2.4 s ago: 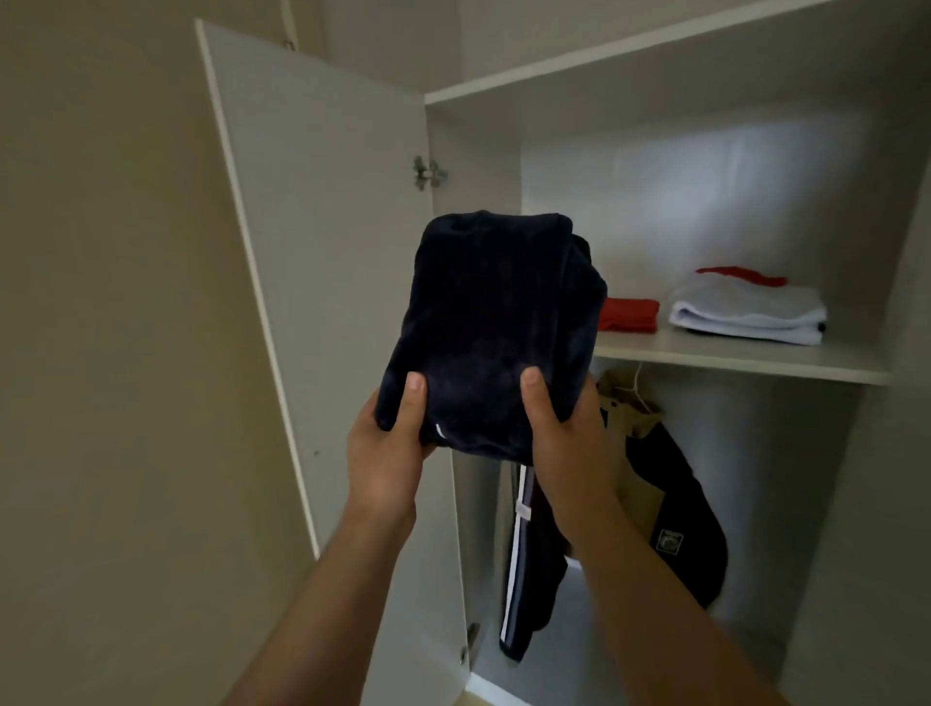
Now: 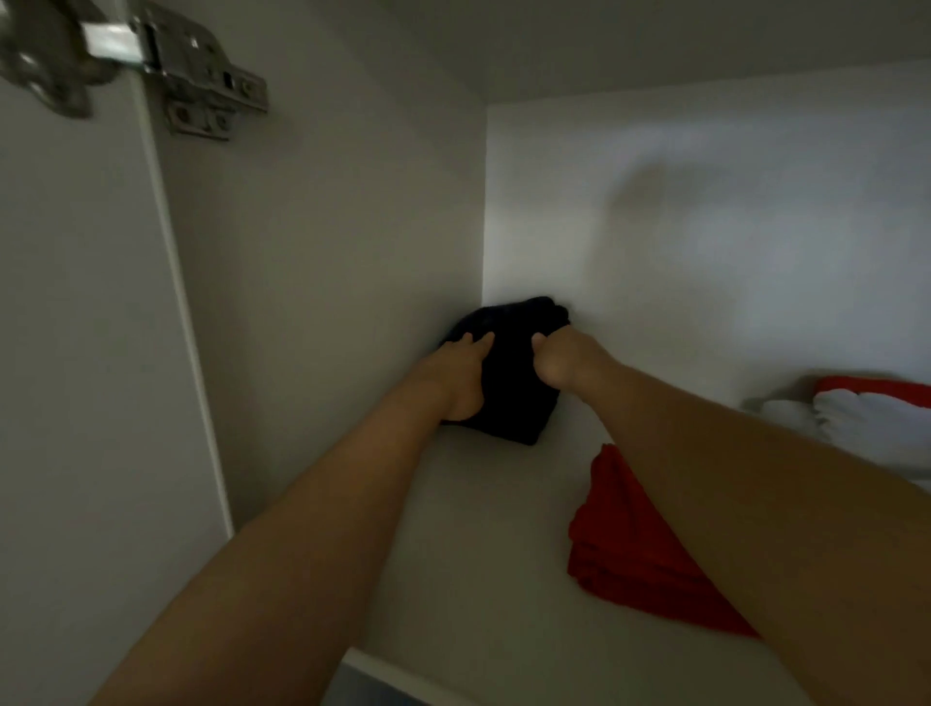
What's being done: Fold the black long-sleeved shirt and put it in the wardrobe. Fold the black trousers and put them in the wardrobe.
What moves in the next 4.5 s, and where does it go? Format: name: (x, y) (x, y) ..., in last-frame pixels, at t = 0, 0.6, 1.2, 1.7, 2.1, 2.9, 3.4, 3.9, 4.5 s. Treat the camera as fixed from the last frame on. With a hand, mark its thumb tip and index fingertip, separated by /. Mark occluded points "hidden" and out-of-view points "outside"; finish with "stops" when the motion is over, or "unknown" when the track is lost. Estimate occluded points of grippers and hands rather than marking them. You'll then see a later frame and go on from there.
left hand: (477, 392)/(485, 329) (657, 325)/(635, 404) unknown
right hand: (544, 348)/(543, 354) (768, 315)/(733, 387) unknown

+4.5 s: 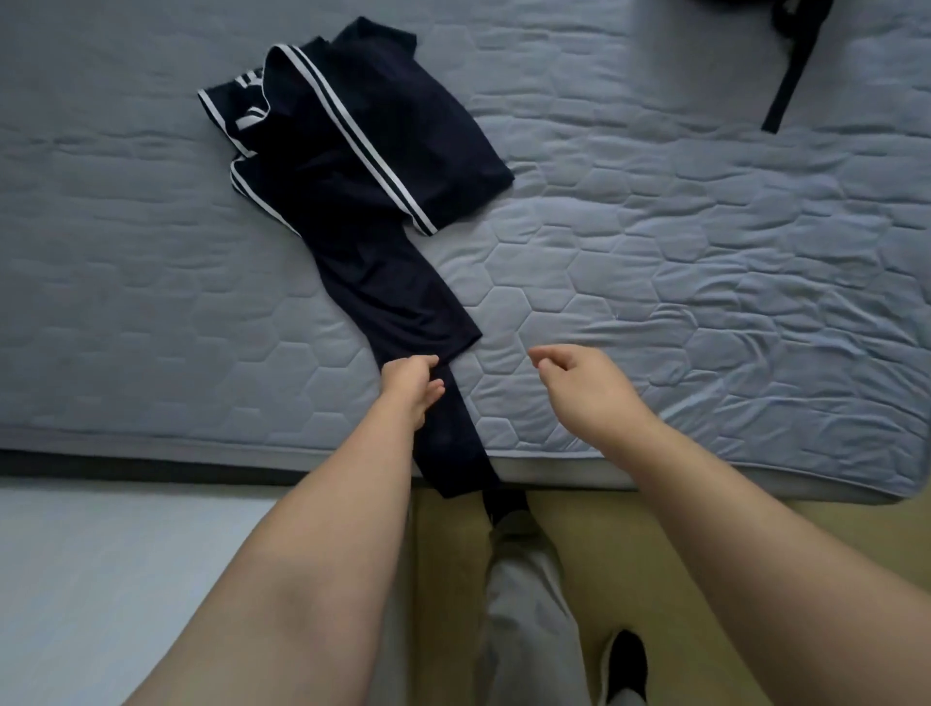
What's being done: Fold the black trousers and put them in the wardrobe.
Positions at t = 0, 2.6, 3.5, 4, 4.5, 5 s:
black trousers with white side stripes: (400, 138) outside outside outside outside outside

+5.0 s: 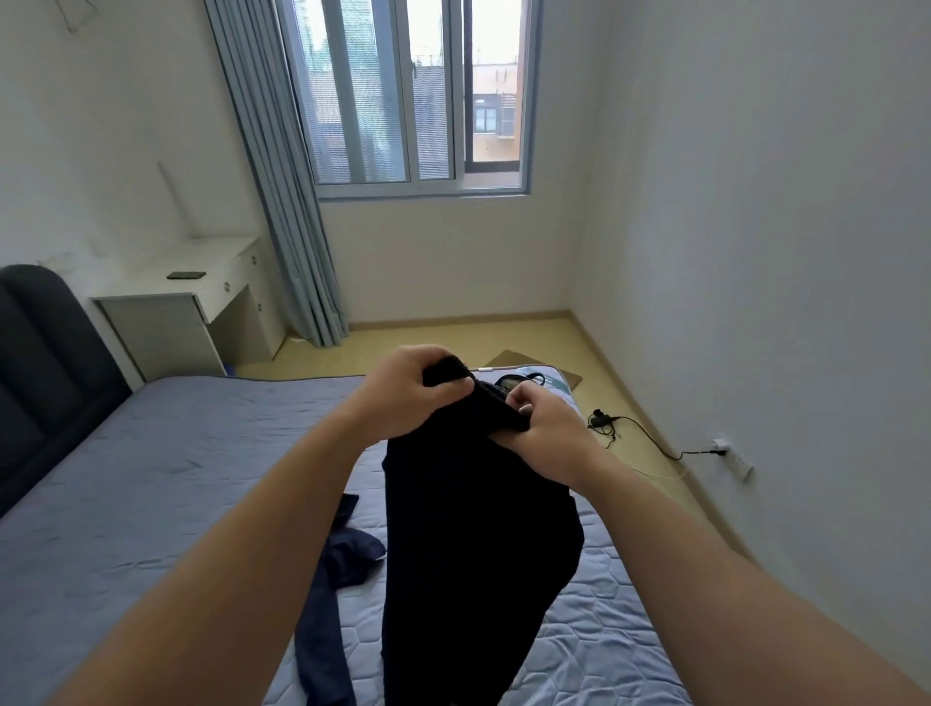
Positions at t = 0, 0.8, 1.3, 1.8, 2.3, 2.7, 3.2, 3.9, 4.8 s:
black trousers with white side stripes: (473, 546) (486, 360) (564, 355) (582, 367) (586, 363) (604, 371) (601, 377) (566, 367) (596, 390)
left hand: (470, 382)/(466, 377) (430, 120)/(445, 117) (452, 177)/(463, 167) (489, 181)/(495, 174) (502, 197)/(523, 193) (509, 212)/(527, 207) (524, 221)/(502, 204) (521, 188)/(518, 169) (559, 262)/(573, 235)
right hand: (487, 431)/(505, 417) (540, 203)/(551, 222) (594, 221)/(672, 195) (617, 210)/(629, 200) (628, 207)/(640, 220) (629, 214)/(659, 197) (662, 257)/(659, 246) (612, 228)/(582, 259) (594, 219)/(626, 223)

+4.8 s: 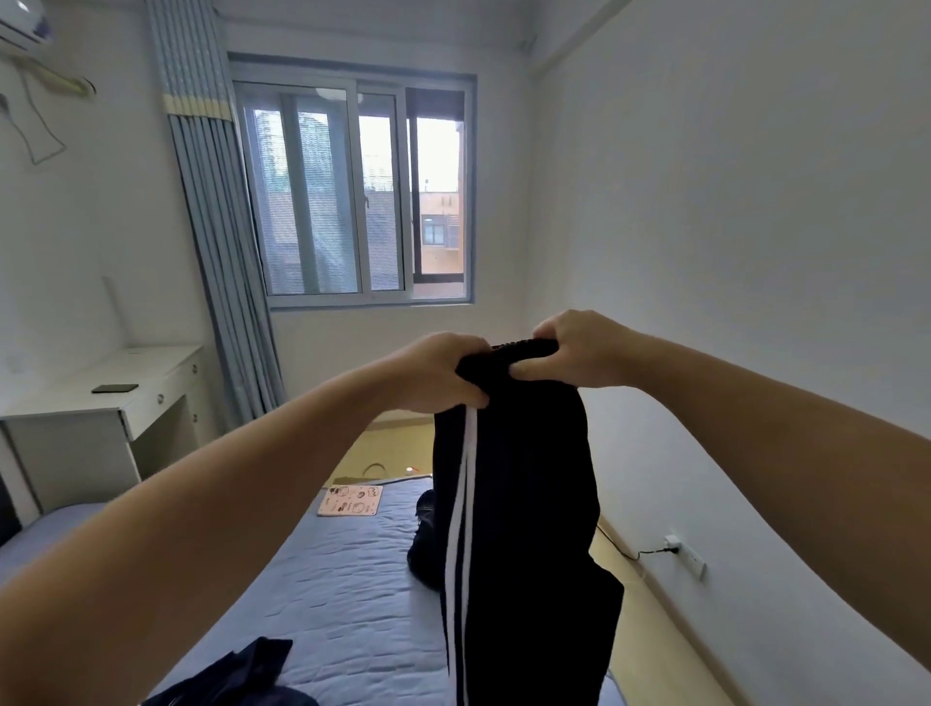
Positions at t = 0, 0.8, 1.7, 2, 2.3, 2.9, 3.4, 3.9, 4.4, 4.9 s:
black trousers with white side stripes: (524, 524) (506, 516) (522, 519) (547, 513) (564, 499) (551, 468) outside outside outside outside
left hand: (483, 401)/(492, 378) (464, 362)/(480, 351) (498, 373)/(500, 391) (526, 383)/(529, 380) (532, 373)/(536, 360) (509, 431)/(512, 412) outside outside outside outside
right hand: (508, 366)/(535, 371) (526, 361)/(533, 347) (553, 381)/(549, 392) (568, 385)/(572, 386) (573, 368)/(578, 357) (563, 425)/(563, 411) outside outside outside outside

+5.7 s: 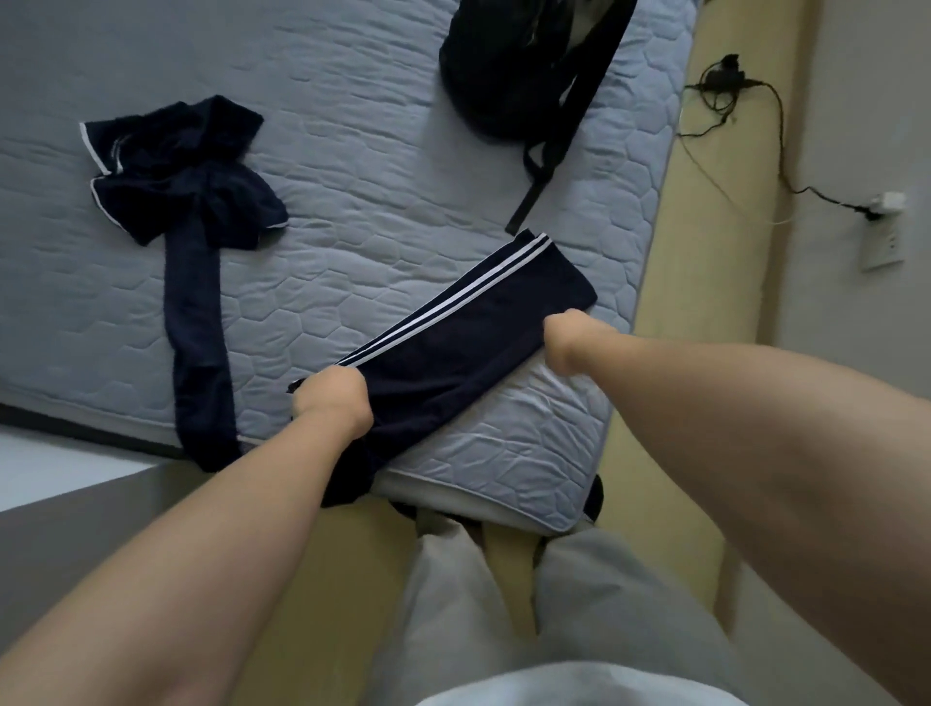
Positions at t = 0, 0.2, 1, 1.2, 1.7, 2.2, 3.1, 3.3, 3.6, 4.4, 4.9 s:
black trousers with white side stripes: (436, 357) (454, 343) (489, 322) (485, 322) (474, 322) (480, 326) (508, 312) (511, 311) (515, 304) (570, 224) (625, 95)
left hand: (343, 411)/(345, 404) (372, 380)/(373, 372) (448, 319)/(436, 308) (440, 313)/(435, 308) (423, 315)/(417, 307) (463, 323)/(445, 311) (531, 254)/(540, 247) (535, 253)/(537, 243) (538, 249)/(543, 234) (564, 182)/(559, 145) (606, 133)/(559, 109)
right hand: (563, 350)/(559, 353) (598, 301)/(594, 303) (534, 243)/(530, 246) (528, 237)/(528, 239) (528, 237)/(528, 239) (533, 250)/(552, 247) (549, 245)/(548, 263) (551, 235)/(545, 260) (542, 230)/(538, 252) (585, 185)/(598, 166) (648, 118)/(647, 62)

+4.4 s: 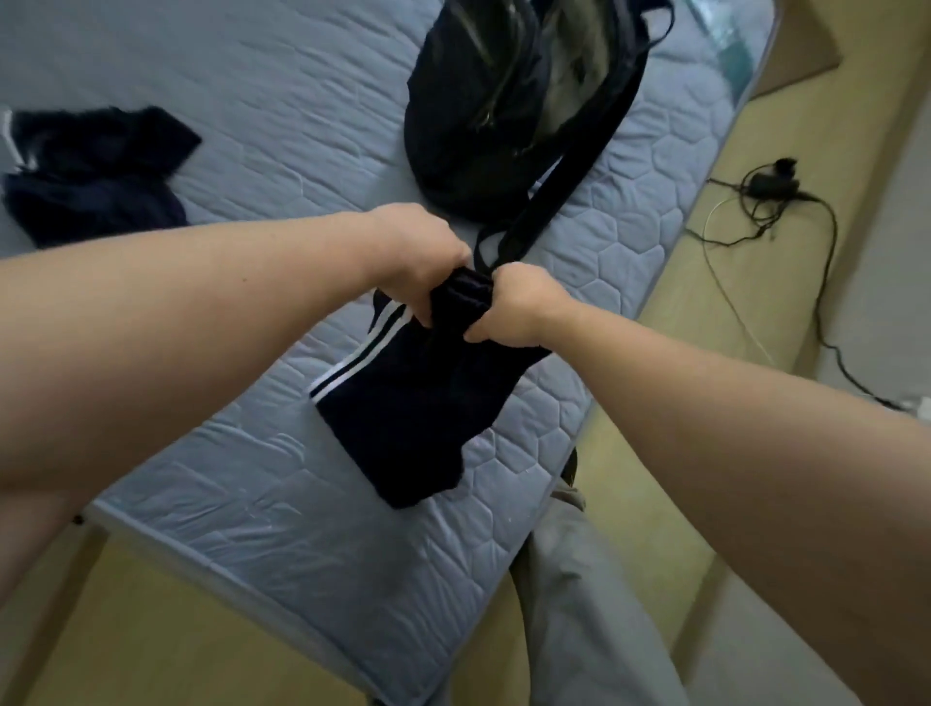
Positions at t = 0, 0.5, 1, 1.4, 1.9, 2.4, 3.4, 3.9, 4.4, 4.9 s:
black trousers with white side stripes: (429, 386) (275, 374) outside outside outside outside (295, 516) (327, 567) (343, 535) (350, 528)
left hand: (430, 332)/(438, 279) (242, 424)/(194, 351) outside unknown
right hand: (461, 340)/(492, 314) (280, 441)/(317, 329) outside outside outside outside (387, 619)/(364, 602) (386, 647)/(377, 626) (322, 496)/(325, 479) (320, 489)/(324, 461)

